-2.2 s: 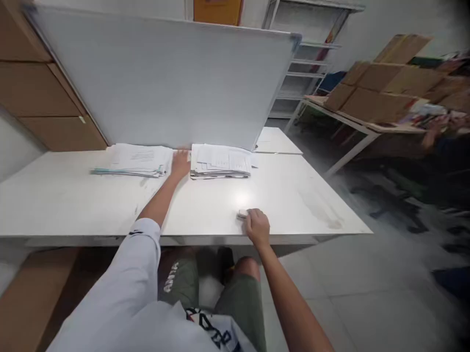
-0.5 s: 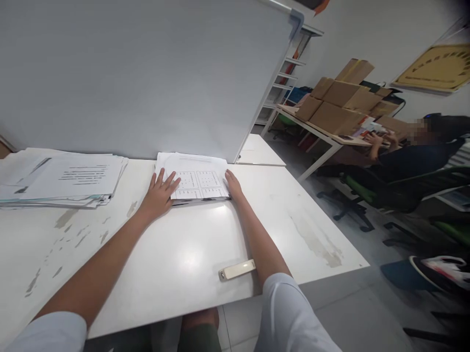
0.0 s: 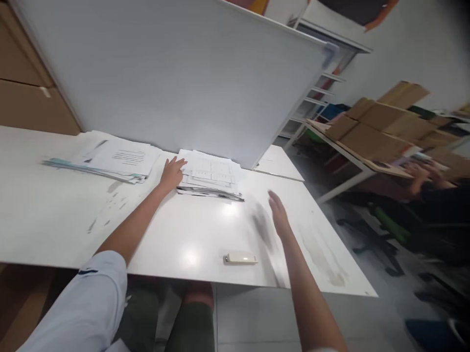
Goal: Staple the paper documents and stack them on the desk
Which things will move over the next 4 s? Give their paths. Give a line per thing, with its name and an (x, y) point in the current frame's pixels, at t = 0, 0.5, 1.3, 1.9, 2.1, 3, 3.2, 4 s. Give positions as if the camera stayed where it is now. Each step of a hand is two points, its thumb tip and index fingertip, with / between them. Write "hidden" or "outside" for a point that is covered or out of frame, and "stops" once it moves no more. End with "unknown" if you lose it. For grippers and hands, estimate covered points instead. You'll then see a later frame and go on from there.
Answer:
white sheets with a text paragraph: (128, 157) (131, 161) (129, 301) (143, 313) (150, 319) (166, 304) (174, 293) (166, 251)
left hand: (176, 170)/(184, 162) (140, 171)/(136, 167) (141, 337)/(151, 295) (103, 268)/(96, 259) (110, 285)/(105, 282) (94, 158)/(70, 142) (109, 223)/(104, 208) (133, 245)/(133, 214)
right hand: (267, 198)/(265, 192) outside/(212, 348) (162, 313)/(163, 298) (179, 316)/(178, 306) (190, 319)/(190, 309) (205, 294)/(200, 285) (207, 291)/(203, 281) (206, 262)/(204, 253)

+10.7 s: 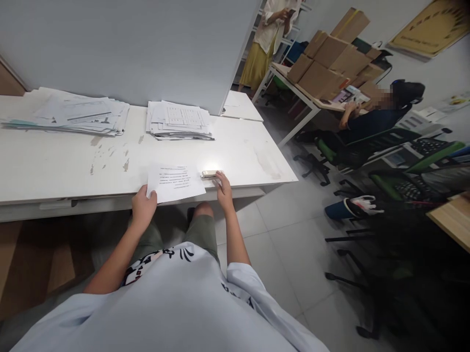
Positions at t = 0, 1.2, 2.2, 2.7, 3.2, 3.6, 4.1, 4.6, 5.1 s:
white sheets with a text paragraph: (175, 181) (172, 161) (186, 118) (191, 118) stops
sheets with a bordered certificate page: (84, 111) (84, 111) (84, 111) (87, 116) (79, 126) (84, 131) (127, 175) (157, 187) (168, 196)
left hand: (154, 191)/(155, 190) (151, 168)/(142, 151) (175, 118)/(166, 109) (122, 127)/(107, 116) (108, 128)/(106, 127) (108, 131)/(106, 131) (145, 181)/(143, 178) (119, 142)/(116, 136) (128, 143)/(125, 142)
right hand: (219, 183)/(214, 174) (214, 182)/(210, 173) (212, 179)/(212, 168) (212, 179)/(212, 169) (214, 180)/(213, 170) (214, 181)/(213, 171) (204, 187)/(202, 185) (176, 199)/(177, 201) (187, 209)/(187, 209)

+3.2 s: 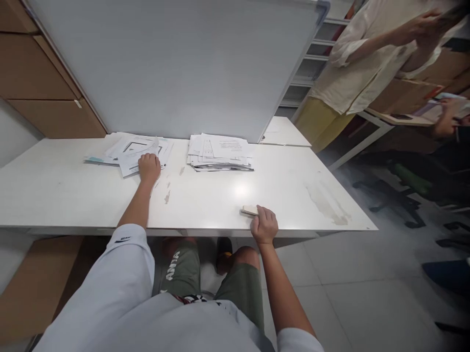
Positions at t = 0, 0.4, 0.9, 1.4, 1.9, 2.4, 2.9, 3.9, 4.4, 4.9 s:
sheets with a bordered certificate page: (138, 160) (141, 164) (171, 210) (198, 228) (208, 239) (210, 235) (200, 199) (210, 228) (223, 218) (223, 218)
left hand: (159, 159)/(157, 158) (158, 161)/(157, 161) (185, 214)/(183, 209) (166, 174)/(164, 167) (174, 175)/(171, 173) (203, 242)/(203, 226) (175, 191)/(171, 186) (186, 230)/(178, 214) (200, 216)/(195, 202) (201, 215)/(197, 203)
right hand: (256, 217)/(256, 205) (256, 218)/(256, 206) (247, 228)/(243, 222) (214, 239)/(215, 240) (226, 253)/(226, 252) (225, 228)/(226, 226) (224, 202)/(224, 201) (236, 233)/(239, 223) (252, 226)/(254, 218) (257, 220)/(248, 207)

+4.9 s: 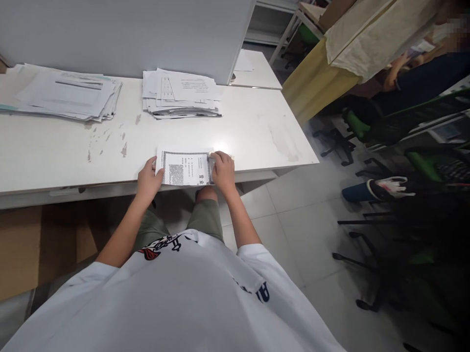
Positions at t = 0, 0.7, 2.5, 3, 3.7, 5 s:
sheets with a bordered certificate page: (185, 168) (185, 168) (191, 93) stops
white sheets with a dark stripe: (70, 93) (70, 93) (71, 99) (85, 120) (73, 112) (118, 124)
left hand: (162, 169)/(156, 157) (162, 170)/(157, 158) (119, 109)/(103, 96) (111, 134)/(118, 133) (99, 120)/(82, 109) (80, 113)/(77, 109)
right hand: (218, 166)/(209, 155) (219, 162)/(210, 158) (155, 228)/(168, 232) (186, 206)/(189, 217) (167, 212)/(174, 220) (118, 148)/(124, 130)

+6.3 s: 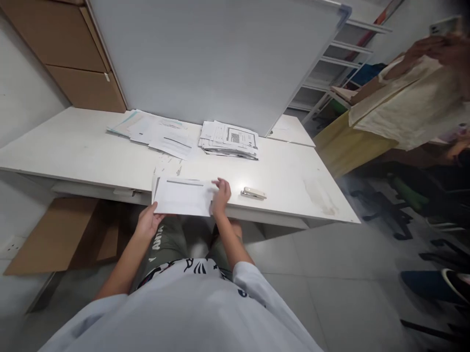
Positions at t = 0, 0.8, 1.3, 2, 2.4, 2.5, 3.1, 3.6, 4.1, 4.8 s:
white sheets with a dark stripe: (183, 195) (193, 205) (195, 198) (203, 184) (219, 172) (219, 174) (212, 183) (211, 185) (216, 188) (220, 197)
left hand: (157, 203)/(158, 202) (172, 209)/(170, 208) (179, 202)/(175, 200) (183, 191)/(179, 187) (198, 180)/(189, 178) (198, 180)/(189, 177) (195, 181)/(188, 175) (192, 179)/(188, 177) (197, 193)/(191, 189) (198, 199)/(194, 187)
right hand: (223, 186)/(216, 183) (216, 216)/(216, 212) (217, 211)/(214, 209) (227, 199)/(225, 199) (237, 190)/(238, 186) (237, 191)/(239, 187) (232, 190)/(234, 189) (234, 194)/(232, 192) (234, 205)/(234, 200) (244, 210)/(246, 200)

